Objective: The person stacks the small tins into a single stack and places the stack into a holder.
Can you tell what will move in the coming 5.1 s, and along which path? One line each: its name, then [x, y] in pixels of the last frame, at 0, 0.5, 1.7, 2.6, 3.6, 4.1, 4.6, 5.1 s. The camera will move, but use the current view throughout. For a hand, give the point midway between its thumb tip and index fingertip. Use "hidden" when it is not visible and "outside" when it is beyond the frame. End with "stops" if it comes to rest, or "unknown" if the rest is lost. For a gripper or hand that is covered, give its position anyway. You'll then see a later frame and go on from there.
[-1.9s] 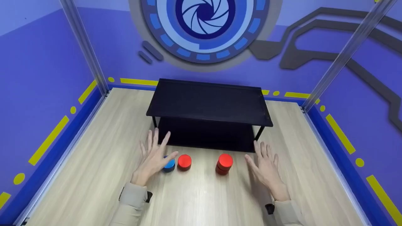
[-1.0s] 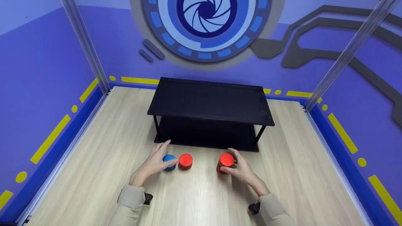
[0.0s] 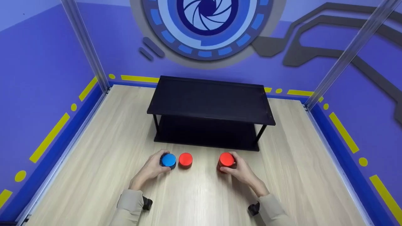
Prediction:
small blue tin: [168, 161] [169, 157] [175, 151] [184, 150] [195, 149] [202, 149] [210, 149] [218, 152]
left hand: [172, 162] [173, 158] [179, 152] [187, 151] [198, 150] [205, 150] [214, 151] [222, 154]

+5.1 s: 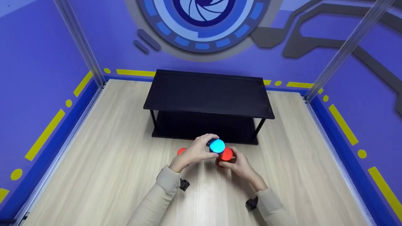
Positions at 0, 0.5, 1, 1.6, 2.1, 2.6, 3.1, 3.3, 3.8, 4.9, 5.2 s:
small blue tin: [217, 147] [224, 148] [227, 149] stops
left hand: [221, 149] [228, 150] [231, 151] [231, 152] [231, 152] [230, 151] [213, 147] [205, 148] [194, 152] [189, 157] [190, 157]

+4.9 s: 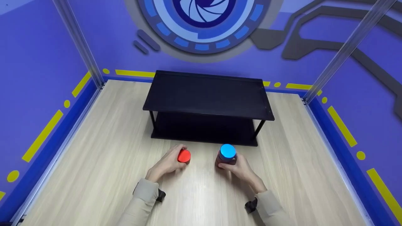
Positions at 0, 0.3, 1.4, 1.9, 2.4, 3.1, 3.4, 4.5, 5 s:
small red tin: [184, 156] [185, 156] [194, 151] [197, 147] [200, 144] [206, 140] [210, 139] [228, 144] [230, 147]
left hand: [188, 158] [189, 158] [198, 152] [202, 149] [205, 146] [211, 143] [216, 141] [234, 146] [236, 150]

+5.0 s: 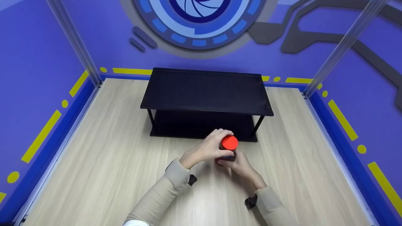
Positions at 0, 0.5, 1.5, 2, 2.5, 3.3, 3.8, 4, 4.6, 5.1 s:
small blue tin: [228, 153] [228, 153] [228, 153] [226, 152] [225, 147] [222, 134] [223, 123] [224, 119] [226, 103] [224, 89]
small red tin: [229, 144] [229, 143] [229, 144] [229, 144] [228, 139] [227, 123] [228, 111] [230, 107] [233, 89] [230, 76]
taller stack of red tins: [225, 159] [225, 159] [225, 159] [224, 160] [221, 154] [219, 141] [219, 130] [220, 127] [221, 112] [221, 100]
left hand: [235, 146] [235, 146] [224, 159] [225, 158] [222, 156] [219, 144] [220, 135] [221, 131] [221, 116] [220, 103]
right hand: [224, 155] [224, 156] [224, 159] [223, 159] [222, 156] [220, 143] [221, 134] [221, 130] [222, 115] [221, 104]

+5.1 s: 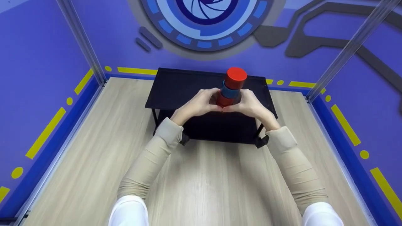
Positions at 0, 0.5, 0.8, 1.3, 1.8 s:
small blue tin: [231, 91] [229, 83] [228, 81] stops
small red tin: [236, 78] [233, 70] [231, 69] stops
taller stack of red tins: [225, 101] [225, 93] [224, 92] stops
left hand: [225, 105] [224, 96] stops
right hand: [226, 106] [225, 99] stops

